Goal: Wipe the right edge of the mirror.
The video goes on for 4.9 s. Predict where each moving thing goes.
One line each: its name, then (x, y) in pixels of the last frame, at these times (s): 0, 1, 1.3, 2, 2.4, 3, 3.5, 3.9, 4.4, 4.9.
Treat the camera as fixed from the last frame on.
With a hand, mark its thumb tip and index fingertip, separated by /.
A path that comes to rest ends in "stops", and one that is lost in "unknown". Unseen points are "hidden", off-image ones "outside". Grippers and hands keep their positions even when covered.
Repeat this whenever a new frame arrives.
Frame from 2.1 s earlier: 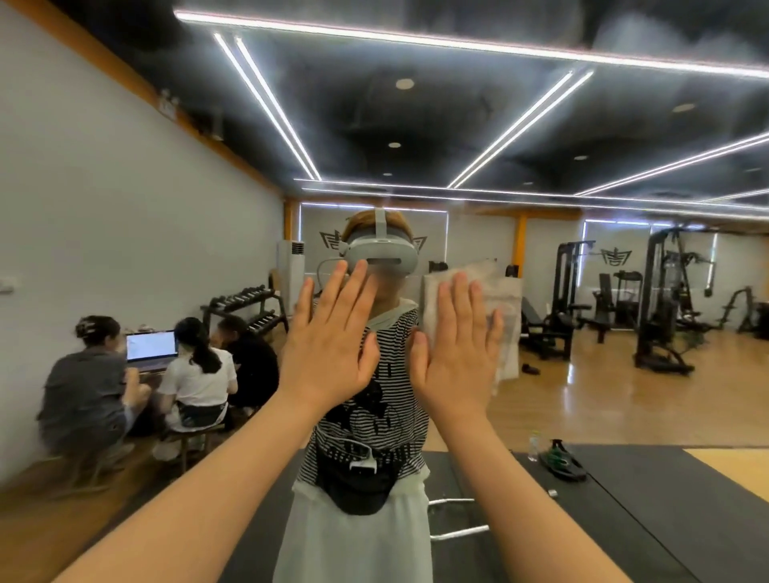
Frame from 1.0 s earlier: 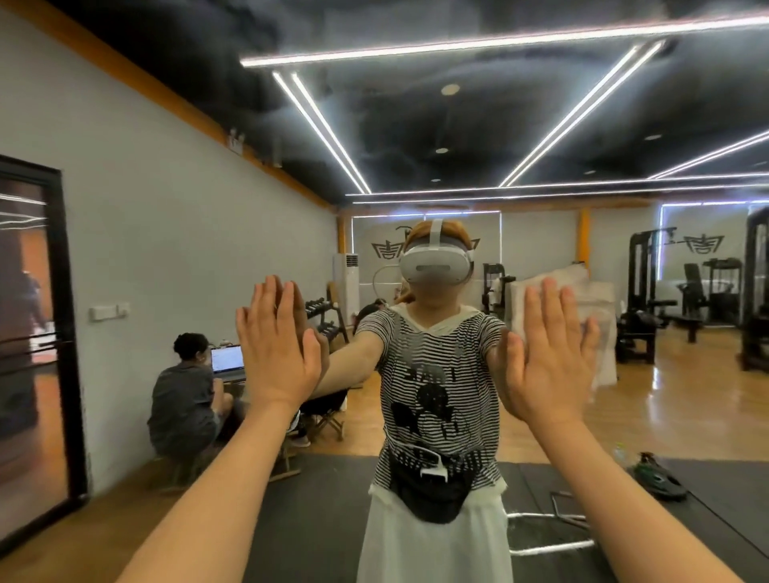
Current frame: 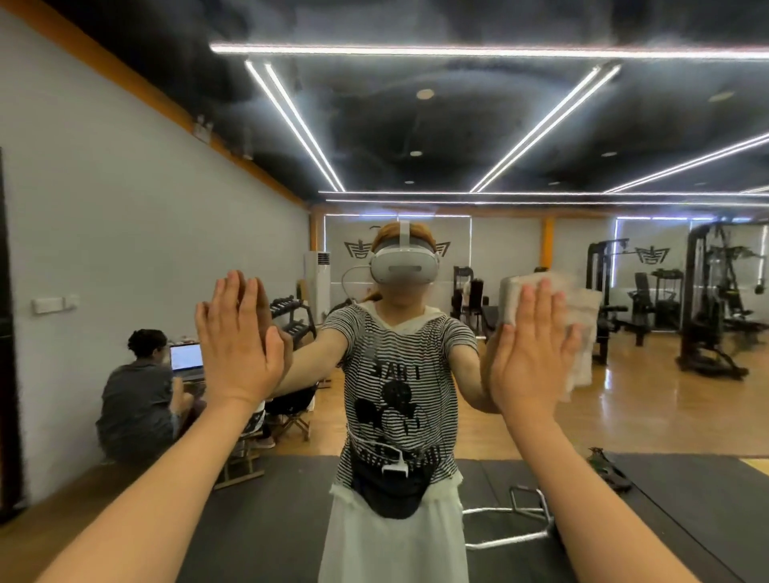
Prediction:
white folded wiping cloth: (550, 329) (518, 330) (377, 322) (374, 319) (376, 315) (375, 321) (370, 319) (368, 320) (243, 324) (370, 336)
left hand: (270, 323)/(245, 278) (270, 323)/(247, 277) (270, 322)/(246, 276) (268, 323)/(244, 275) (269, 320)/(247, 273) (272, 326)/(250, 278) (227, 344)/(229, 284) (86, 331)/(80, 281) (83, 330)/(72, 275) (83, 332)/(73, 277)
right hand: (509, 317)/(534, 283) (471, 310)/(507, 281) (337, 329)/(348, 281) (332, 333)/(344, 283) (330, 337)/(344, 283) (329, 336)/(345, 285) (339, 331)/(352, 285) (337, 332)/(352, 284) (201, 318)/(233, 281) (337, 316)/(373, 286)

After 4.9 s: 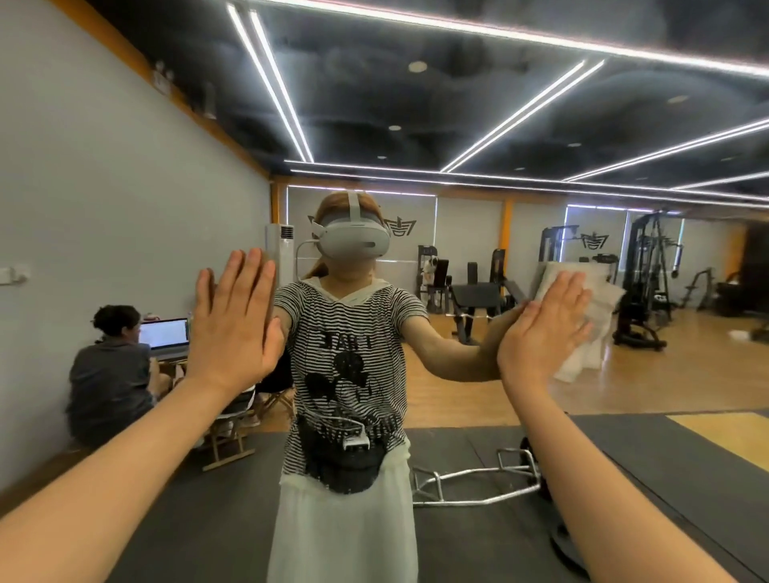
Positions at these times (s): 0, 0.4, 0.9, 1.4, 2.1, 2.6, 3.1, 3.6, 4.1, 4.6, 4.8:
white folded wiping cloth: (574, 317) (421, 306) (569, 304) (541, 306) (557, 323) (508, 320) (407, 315) (408, 317) (405, 325) (407, 326) (399, 325)
left hand: (275, 312)/(261, 253) (276, 312)/(262, 253) (275, 312)/(262, 253) (277, 312)/(264, 254) (276, 314)/(262, 258) (276, 313)/(263, 253) (275, 313)/(264, 254) (273, 314)/(261, 254) (273, 317)/(265, 258) (33, 301)/(12, 244) (31, 302)/(15, 244)
right hand: (536, 299)/(569, 271) (378, 301)/(407, 260) (532, 295)/(557, 260) (506, 293)/(534, 260) (529, 316)/(546, 278) (470, 306)/(500, 275) (367, 318)/(389, 273) (364, 326)/(387, 278) (363, 336)/(380, 286) (371, 331)/(390, 287) (368, 328)/(390, 283)

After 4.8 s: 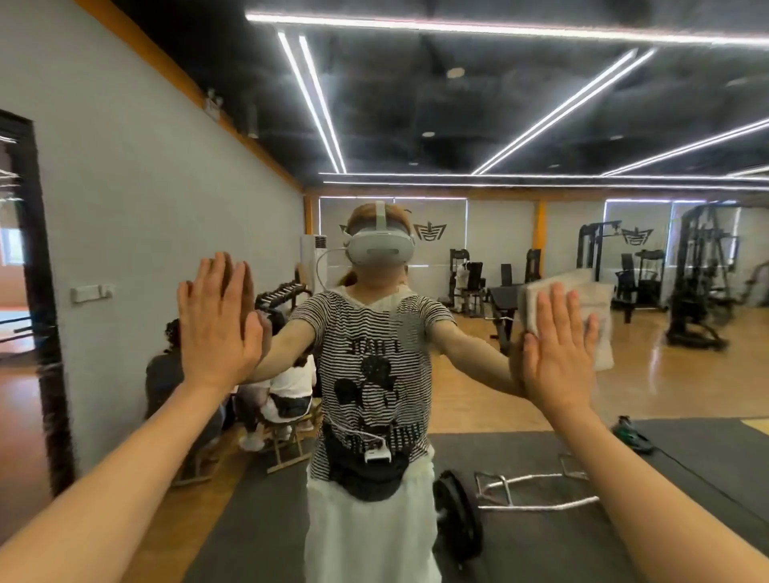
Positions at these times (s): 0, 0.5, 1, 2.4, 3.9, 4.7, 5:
white folded wiping cloth: (566, 322) (510, 317) (566, 317) (461, 294) (363, 304) stops
left hand: (252, 309)/(234, 260) (254, 311)/(235, 260) (252, 311)/(232, 263) (252, 308)/(233, 257) (256, 313)/(238, 261) (247, 321)/(240, 266) (103, 355)/(110, 293)
right hand: (532, 326)/(552, 283) (467, 309)/(496, 274) (527, 304)/(559, 273) (430, 304)/(444, 257) (330, 313)/(348, 270) stops

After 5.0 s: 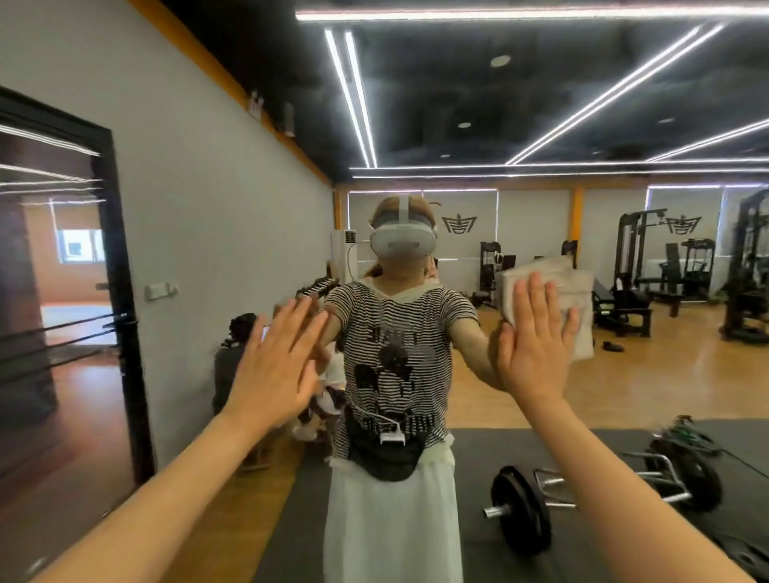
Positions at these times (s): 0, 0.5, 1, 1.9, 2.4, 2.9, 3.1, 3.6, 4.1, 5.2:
white folded wiping cloth: (547, 310) (541, 314) (454, 311) (409, 306) (474, 317) (379, 312) (458, 300) (424, 306) (351, 312) (389, 320)
left hand: (307, 356)/(314, 300) (243, 317)/(225, 267) (242, 317)/(226, 267) (242, 318)/(227, 268) (243, 319)/(223, 266) (243, 318)/(223, 268) (242, 318)/(226, 268) (243, 320)/(227, 267) (244, 319)/(228, 268) (245, 321)/(233, 272)
right hand: (509, 318)/(527, 275) (505, 309)/(533, 275) (431, 325)/(439, 282) (384, 321)/(389, 279) (429, 304)/(465, 277) (355, 331)/(355, 285) (430, 316)/(436, 272) (371, 310)/(398, 268) (326, 332)/(328, 284) (359, 334)/(368, 291)

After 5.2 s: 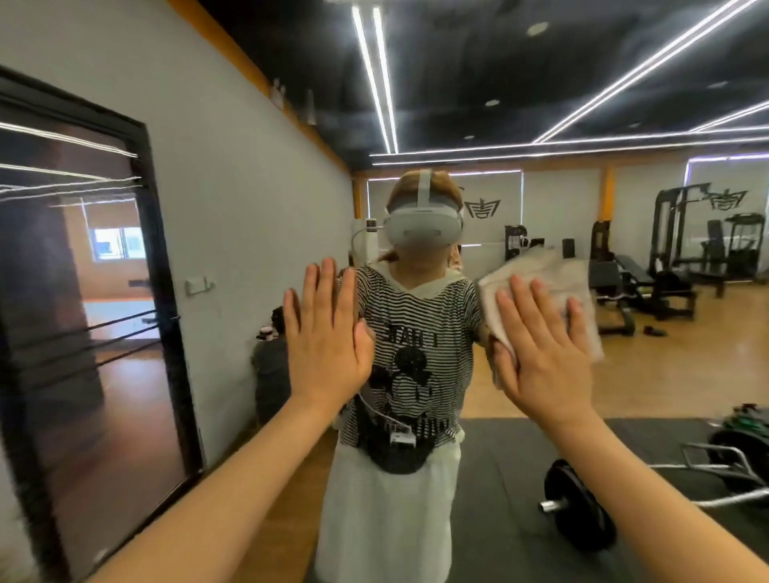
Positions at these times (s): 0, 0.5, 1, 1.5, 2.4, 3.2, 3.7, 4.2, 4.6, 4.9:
white folded wiping cloth: (540, 314) (540, 311) (539, 315) (505, 325) (444, 327) (390, 294) (326, 222) (235, 186) (363, 262) (358, 307)
left hand: (357, 318)/(342, 262) (358, 321)/(343, 264) (151, 350)/(156, 297) (145, 310)/(115, 264) stops
right hand: (498, 331)/(509, 280) (496, 337)/(506, 281) (492, 337)/(508, 282) (454, 321)/(497, 279) (400, 319)/(443, 282) (351, 287)/(388, 246) (293, 220)/(314, 168) (203, 197)/(212, 139) (321, 263)/(340, 213) (322, 302)/(360, 262)

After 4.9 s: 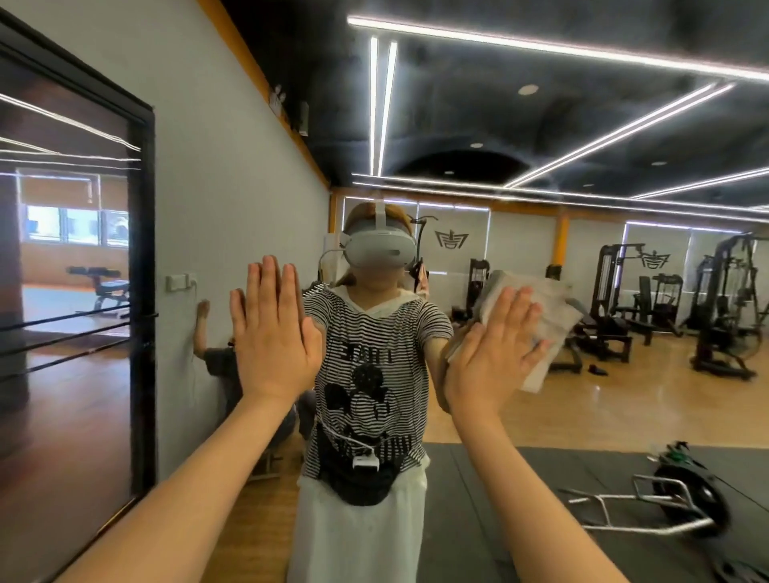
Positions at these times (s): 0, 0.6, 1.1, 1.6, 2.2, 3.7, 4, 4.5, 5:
white folded wiping cloth: (523, 328) (406, 335) (404, 336) (405, 336) (263, 323) (287, 282) (191, 316) (261, 331) (176, 320)
left hand: (304, 313)/(279, 260) (295, 318)/(284, 263) (85, 366)/(67, 299) (23, 335)/(7, 286) (23, 334)/(7, 284) stops
right hand: (487, 320)/(522, 287) (365, 343)/(391, 298) (366, 339)/(393, 299) (369, 339)/(398, 299) (232, 321)/(269, 286) (252, 272)/(296, 243) (164, 343)/(157, 291) (228, 325)/(267, 293) (135, 338)/(150, 289)

